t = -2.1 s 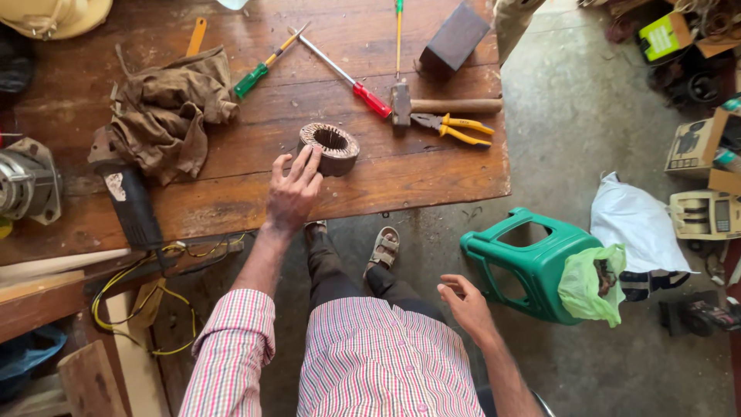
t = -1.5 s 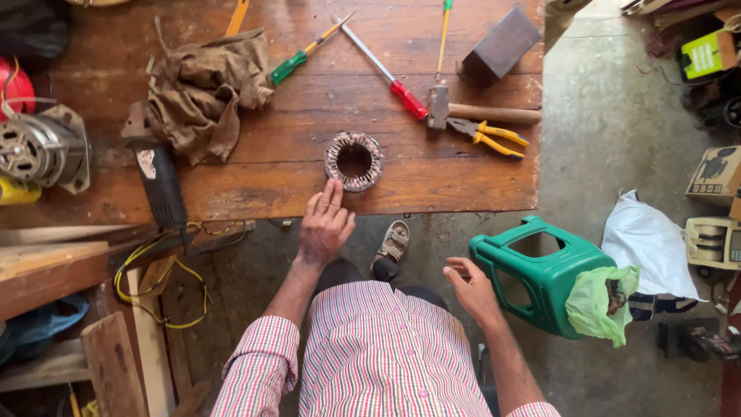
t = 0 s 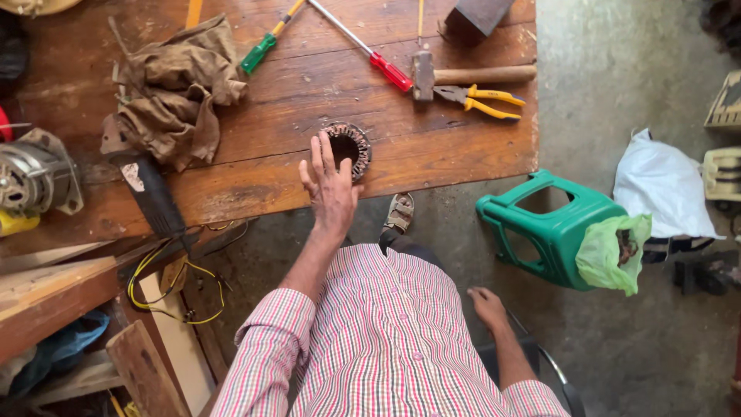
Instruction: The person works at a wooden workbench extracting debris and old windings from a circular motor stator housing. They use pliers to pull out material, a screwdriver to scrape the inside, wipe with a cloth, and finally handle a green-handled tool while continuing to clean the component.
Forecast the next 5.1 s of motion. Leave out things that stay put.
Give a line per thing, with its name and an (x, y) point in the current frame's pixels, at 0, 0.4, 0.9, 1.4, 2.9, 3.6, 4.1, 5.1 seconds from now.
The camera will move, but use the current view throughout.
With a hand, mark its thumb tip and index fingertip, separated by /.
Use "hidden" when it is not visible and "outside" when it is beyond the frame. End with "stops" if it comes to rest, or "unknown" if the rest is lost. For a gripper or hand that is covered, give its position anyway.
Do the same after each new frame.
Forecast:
round motor stator: (344, 151) (346, 146) (367, 158) (331, 137) (338, 117) (338, 122) (337, 123) (342, 119)
red-handled screwdriver: (370, 52) (370, 52) (370, 52) (370, 52) (426, 186) (435, 156) (397, 162) (387, 157)
left hand: (363, 189)/(348, 165) (359, 181)/(351, 160) (357, 153)/(353, 155) (317, 139)/(308, 131) (344, 125)/(333, 89) (332, 93)/(331, 86) (327, 96)/(326, 91) (353, 164)/(344, 95)
right hand: (463, 281)/(466, 280) (448, 262)/(449, 258) (465, 271)/(464, 269) (454, 254)/(456, 251) (441, 206)/(444, 194) (453, 178)/(458, 160) (410, 186)/(412, 169) (405, 176)/(401, 193)

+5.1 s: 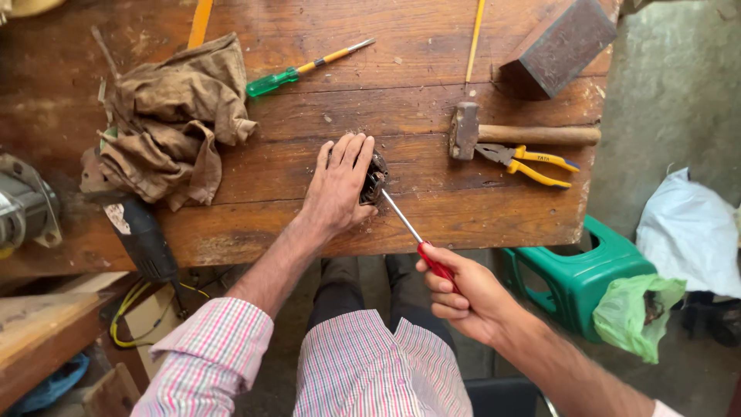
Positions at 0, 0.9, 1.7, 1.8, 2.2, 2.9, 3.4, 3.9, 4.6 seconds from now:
round motor stator: (366, 176) (367, 174) (357, 175) (357, 174) (363, 176) (368, 174) (370, 180) (379, 201) (405, 250)
red-handled screwdriver: (415, 234) (414, 264) (435, 168) stops
yellow-handled pliers: (516, 159) (516, 159) (518, 159) (517, 158) (502, 211) (405, 230) (402, 230) (391, 257) (419, 302)
left hand: (371, 212)/(369, 137) (371, 212)/(369, 135) (363, 204)/(357, 185) (361, 206)/(356, 188) (369, 214)/(361, 176) (363, 214)/(362, 162) (381, 151)/(368, 132) (399, 150)/(384, 149) (414, 195)/(406, 195)
right hand: (431, 246)/(424, 267) (426, 292)/(416, 304) (505, 177)/(531, 156) (508, 172)/(532, 147) (484, 227)/(492, 229) (408, 252)/(402, 248) (405, 250)/(401, 255) (384, 270)/(393, 261) (407, 315)/(413, 306)

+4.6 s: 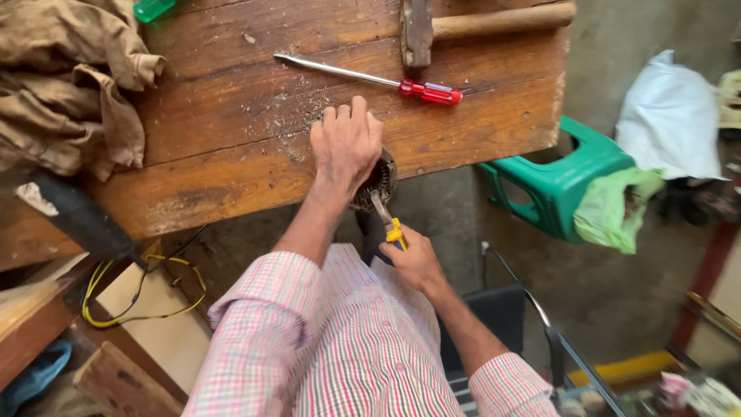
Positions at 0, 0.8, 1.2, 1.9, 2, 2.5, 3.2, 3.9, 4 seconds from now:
round motor stator: (370, 178) (351, 169) (355, 163) (363, 160) (365, 160) (362, 162) (362, 156) stops
yellow-handled pliers: (394, 229) (373, 210) (390, 213) (397, 214) (396, 216) (390, 215) (411, 209) (503, 221) (509, 226)
bundle of old copper windings: hidden hidden hidden hidden hidden (376, 179) (390, 178) (486, 159) (491, 165)
left hand: (370, 115)/(362, 117) (355, 102)/(338, 105) (359, 95)/(341, 97) (360, 91)/(342, 96) (359, 90)/(342, 96) (360, 94)/(345, 102) (352, 85)/(339, 98) (366, 75)/(347, 78) (380, 83)/(363, 77)
right hand: (384, 245)/(391, 234) (354, 208)/(368, 189) (390, 232)/(386, 191) (406, 228)/(380, 237) (401, 230)/(389, 244) (381, 225)/(387, 230) (397, 215)/(422, 202) (474, 222)/(484, 220) (483, 226)/(487, 225)

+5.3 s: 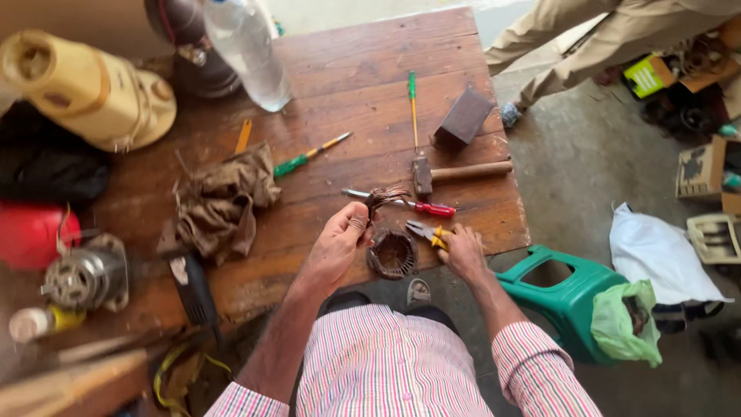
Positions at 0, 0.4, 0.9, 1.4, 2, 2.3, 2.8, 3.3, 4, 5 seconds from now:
round motor stator: (391, 255) (391, 255) (391, 255) (391, 255) (391, 255) (391, 255) (391, 255) (391, 255) (391, 255) (382, 239)
bundle of old copper windings: (383, 198) (460, 251) (519, 299) (511, 337) (508, 336) (522, 352) (707, 380) hidden hidden hidden
left hand: (365, 208)/(380, 221) (452, 259)/(458, 264) (520, 318)/(514, 302) (503, 367)/(515, 365) (490, 327)/(498, 326) (518, 364)/(526, 333) (406, 368)/(392, 356) (404, 380)/(389, 373) (416, 341)/(408, 336) (386, 262)/(381, 260)
right hand: (434, 248)/(437, 232) (480, 272)/(484, 237) (531, 307)/(522, 298) (521, 338)/(515, 323) (525, 348)/(500, 349) (543, 364)/(529, 361) (699, 367)/(706, 369) (637, 376)/(642, 379) (573, 297)/(569, 295) (429, 212)/(431, 197)

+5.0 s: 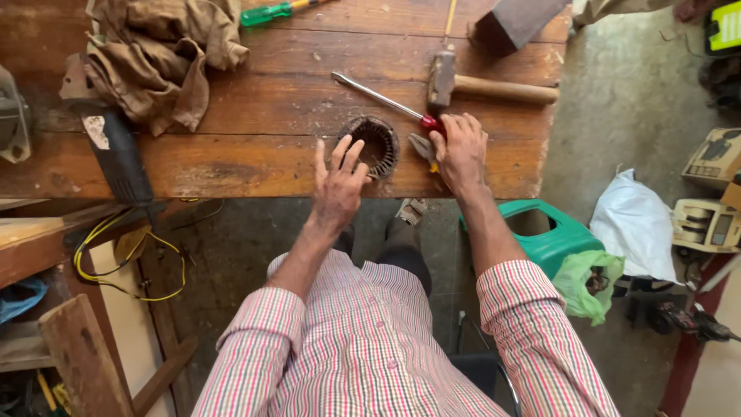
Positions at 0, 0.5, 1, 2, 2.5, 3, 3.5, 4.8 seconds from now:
round motor stator: (369, 147) (373, 147) (365, 147) (368, 151) (362, 152) (369, 145) (373, 97) (360, 83)
red-handled screwdriver: (410, 111) (449, 161) (447, 207) (442, 224) (399, 225) (439, 204) (434, 143) (482, 154)
left hand: (367, 176)/(361, 172) (397, 176)/(357, 117) (370, 184)/(363, 115) (372, 192)/(372, 120) (364, 196)/(369, 122) (376, 182)/(369, 107) (380, 132)/(368, 67) (375, 102)/(366, 95)
right hand: (433, 128)/(441, 110) (460, 185)/(471, 178) (456, 216)/(464, 213) (448, 228)/(429, 224) (403, 229)/(387, 224) (445, 204)/(422, 207) (447, 143)/(419, 147) (486, 168)/(486, 152)

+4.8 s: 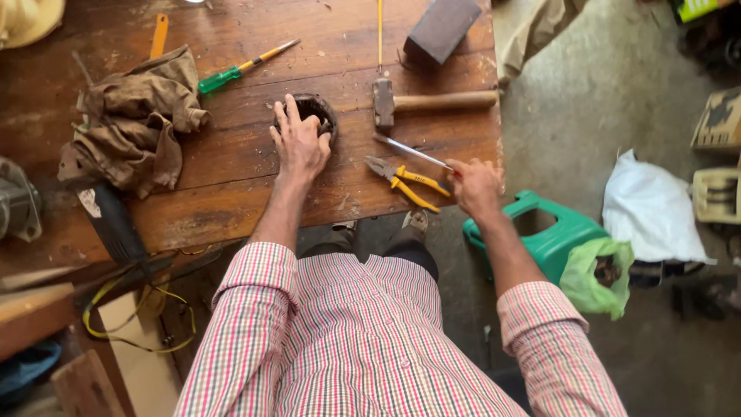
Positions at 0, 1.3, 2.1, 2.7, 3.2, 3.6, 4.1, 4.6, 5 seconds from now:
round motor stator: (310, 122) (318, 127) (322, 127) (324, 135) (324, 141) (321, 138) (321, 133) stops
yellow-handled pliers: (398, 177) (357, 171) (355, 162) (347, 163) (344, 176) (348, 167) (346, 163) (341, 170) (354, 156)
left hand: (330, 135)/(321, 130) (328, 166)/(311, 97) (330, 167)/(314, 97) (335, 177)/(322, 94) (333, 182)/(318, 102) (330, 178)/(319, 97) stops
right hand: (449, 175)/(446, 160) (367, 192)/(367, 190) (361, 181)/(364, 179) (357, 182)/(356, 190) (345, 204)/(353, 197) (355, 193)/(359, 195) (350, 186)/(352, 197) (342, 192)/(353, 202) (371, 166)/(370, 176)

